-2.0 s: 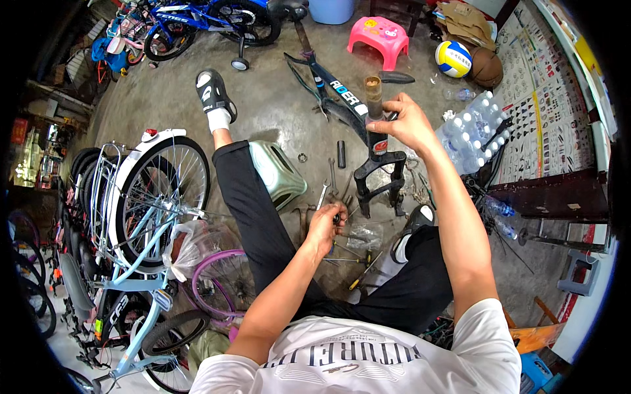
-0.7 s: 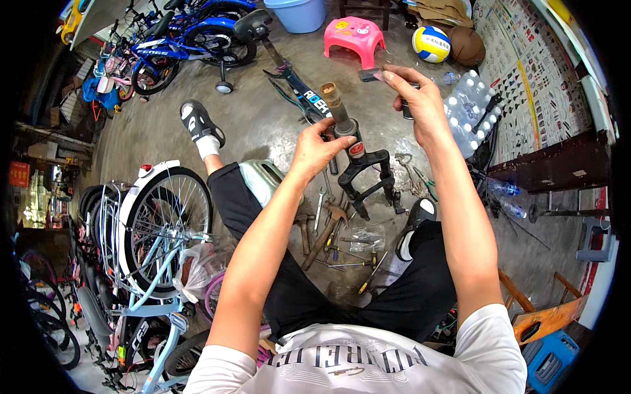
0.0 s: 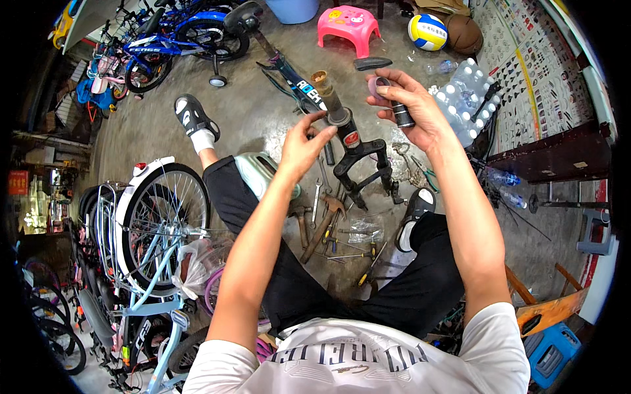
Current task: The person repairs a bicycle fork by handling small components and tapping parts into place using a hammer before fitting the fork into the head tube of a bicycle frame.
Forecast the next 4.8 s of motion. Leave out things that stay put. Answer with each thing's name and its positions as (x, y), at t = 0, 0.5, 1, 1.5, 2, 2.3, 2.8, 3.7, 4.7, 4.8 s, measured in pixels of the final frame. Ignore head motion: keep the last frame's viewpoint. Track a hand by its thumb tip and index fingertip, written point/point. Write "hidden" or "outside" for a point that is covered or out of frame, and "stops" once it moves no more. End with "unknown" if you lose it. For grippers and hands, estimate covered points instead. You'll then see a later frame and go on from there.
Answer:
stack of black headset spacers: (402, 114) hidden hidden hidden (324, 213) (353, 235) (408, 205) (417, 144) stops
round headset cover: (379, 89) hidden hidden hidden (403, 129) (404, 201) (416, 203) (423, 138) hidden hidden
left hand: (334, 135)/(321, 116) (357, 175)/(337, 168) (356, 173)/(338, 171) (352, 174)/(338, 171) (323, 196)/(330, 204) (353, 223)/(359, 227) (400, 204)/(403, 203) (404, 145)/(403, 134) (307, 119)/(317, 92) (316, 114)/(330, 99)
right hand: (382, 86)/(375, 76) (372, 130)/(373, 125) (345, 152)/(364, 136) (343, 153)/(362, 135) (405, 132)/(395, 115) (406, 200)/(404, 194) (413, 207)/(413, 196) (422, 156)/(427, 135) (344, 159)/(357, 154) (341, 156)/(354, 156)

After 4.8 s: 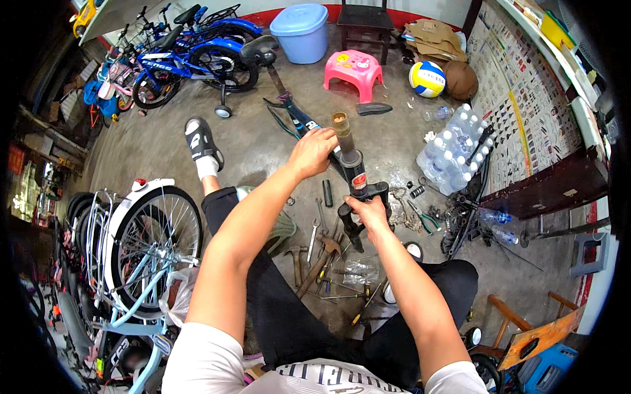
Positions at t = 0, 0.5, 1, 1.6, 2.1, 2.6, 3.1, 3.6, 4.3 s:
black suspension fork: (364, 193) (358, 196) (355, 200) (350, 199) (346, 195) (345, 194) (348, 184) (361, 186) (357, 185)
dark metal spacer ring: (350, 156) (350, 156) (350, 156) (350, 156) (350, 156) (350, 156) (350, 156) (350, 156) (352, 142)
left hand: (324, 155)/(339, 141) (329, 167)/(319, 147) (368, 207)/(358, 199) (359, 206)/(352, 198) (354, 205)/(353, 195) (354, 201)/(349, 196) (327, 197)/(327, 195) (327, 256)/(323, 258) (329, 276)/(316, 271)
right hand: (345, 197)/(356, 197) (359, 191)/(372, 149) (340, 180)/(350, 168) (334, 175)/(341, 162) (331, 174)/(337, 159) (329, 174)/(335, 162) (340, 165)/(349, 154) (353, 168)/(360, 162) (349, 158)/(360, 136)

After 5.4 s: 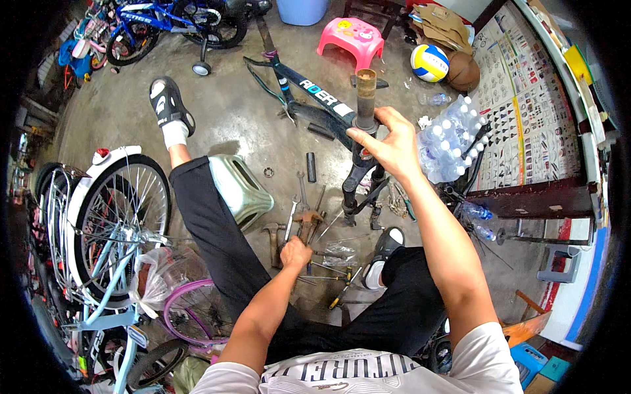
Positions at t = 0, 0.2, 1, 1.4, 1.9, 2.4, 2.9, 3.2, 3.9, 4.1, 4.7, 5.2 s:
black RIDER bicycle frame: (325, 100) (324, 100) (328, 99) (328, 99) (328, 99) (328, 99) (328, 99) (328, 102) (330, 102) (329, 102) (334, 109) (361, 142)
dark metal spacer ring: (365, 123) (364, 122) (371, 103) (373, 57) (320, 227) (330, 229) stops
long wooden-handled claw hammer: (305, 232) (298, 233) (302, 239) (303, 238) (305, 241) (296, 240) (303, 230) hidden hidden hidden (304, 248) (304, 248)
left hand: (306, 247)/(295, 244) (304, 245)/(293, 244) (307, 252)/(296, 249) (310, 255)/(298, 251) (302, 260)/(295, 258) (296, 256)/(286, 255) (312, 220)/(300, 214) (359, 182)/(343, 166) (363, 177)/(349, 164) (364, 178)/(349, 166) (292, 211)/(288, 210) (317, 280)/(313, 276)
right hand: (350, 134)/(367, 113) (348, 136)/(364, 115) (368, 112)/(372, 88) (381, 72)/(382, 44) (319, 239)/(324, 224) (336, 240)/(342, 233) (372, 148)/(393, 119) (348, 144)/(365, 111) (354, 127)/(367, 110) (357, 128)/(373, 110) (361, 123)/(373, 106) (365, 123)/(373, 107)

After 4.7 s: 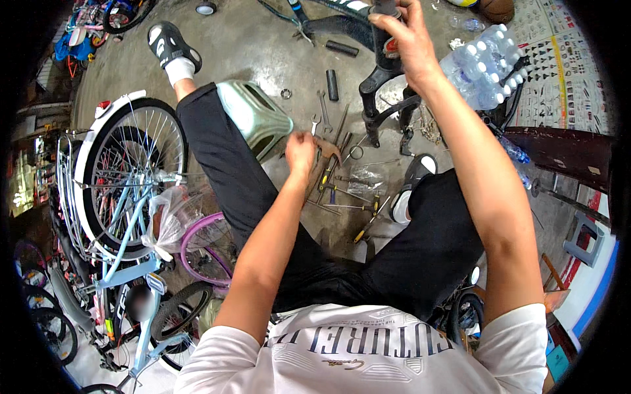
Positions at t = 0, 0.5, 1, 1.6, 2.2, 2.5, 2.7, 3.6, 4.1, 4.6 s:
black RIDER bicycle frame: (353, 14) (388, 48) (391, 50) (378, 38) (345, 4) stops
black suspension fork: (385, 71) (390, 74) (384, 73) (381, 67) (399, 57) stops
thin screwdriver: (332, 195) (336, 195) (335, 190) (337, 196) (348, 130) outside outside (378, 14) outside (387, 19)
left hand: (318, 132)/(315, 132) (346, 211)/(341, 207) (329, 189)/(321, 192) (345, 205)/(337, 208) (310, 77)/(313, 66) (334, 31)/(346, 16) (335, 30)/(349, 16) (341, 61)/(362, 33) (339, 21)/(356, 17) (362, 67)/(365, 42)
right hand: (382, 20)/(397, 8) (387, 18)/(397, 7) (389, 19)/(396, 8) (386, 19)/(395, 9) (382, 32)/(393, 14) (396, 34)/(396, 14) stops

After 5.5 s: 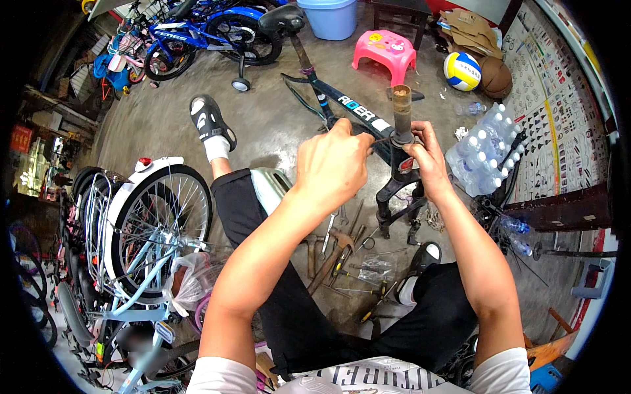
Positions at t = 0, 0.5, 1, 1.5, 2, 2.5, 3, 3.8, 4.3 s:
black RIDER bicycle frame: (363, 114) (365, 115) (369, 115) (375, 113) (384, 114) (399, 123) (404, 127) (396, 134) (396, 134)
thin screwdriver: (380, 141) (380, 140) (377, 147) (371, 138) (372, 139) (394, 150) (395, 153) (346, 134) hidden
left hand: (364, 153)/(365, 144) (364, 148)/(366, 139) (365, 163)/(367, 151) (359, 147)/(363, 137) (360, 157)/(361, 148) (388, 162)/(385, 152) (392, 166)/(387, 158) (367, 148)/(366, 151) (378, 129)/(377, 130)
right hand: (407, 146)/(407, 127) (406, 146)/(407, 127) (403, 147)/(405, 127) (403, 146)/(400, 127) stops

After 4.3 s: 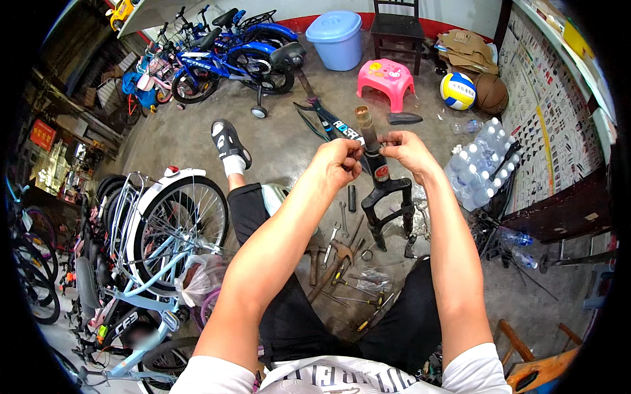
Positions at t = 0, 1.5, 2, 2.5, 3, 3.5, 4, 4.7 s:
thin screwdriver: hidden hidden hidden (336, 106) (330, 90) hidden hidden hidden
thin headset compression ring: (372, 147) (364, 127) (366, 125) (364, 115) (359, 103) (418, 120) (418, 139) (382, 178)
left hand: (358, 145)/(357, 146) (351, 124)/(352, 128) (354, 123)/(355, 126) (349, 113)/(350, 116) (347, 106)/(348, 110) (330, 223)/(329, 224) (347, 189)/(343, 183) (344, 202)/(345, 204)
right hand: (380, 153)/(377, 143) (366, 136)/(369, 120) (366, 132)/(370, 119) (362, 121)/(364, 109) (356, 114)/(356, 93) (407, 124)/(411, 112) (411, 148)/(415, 133) (377, 191)/(383, 169)

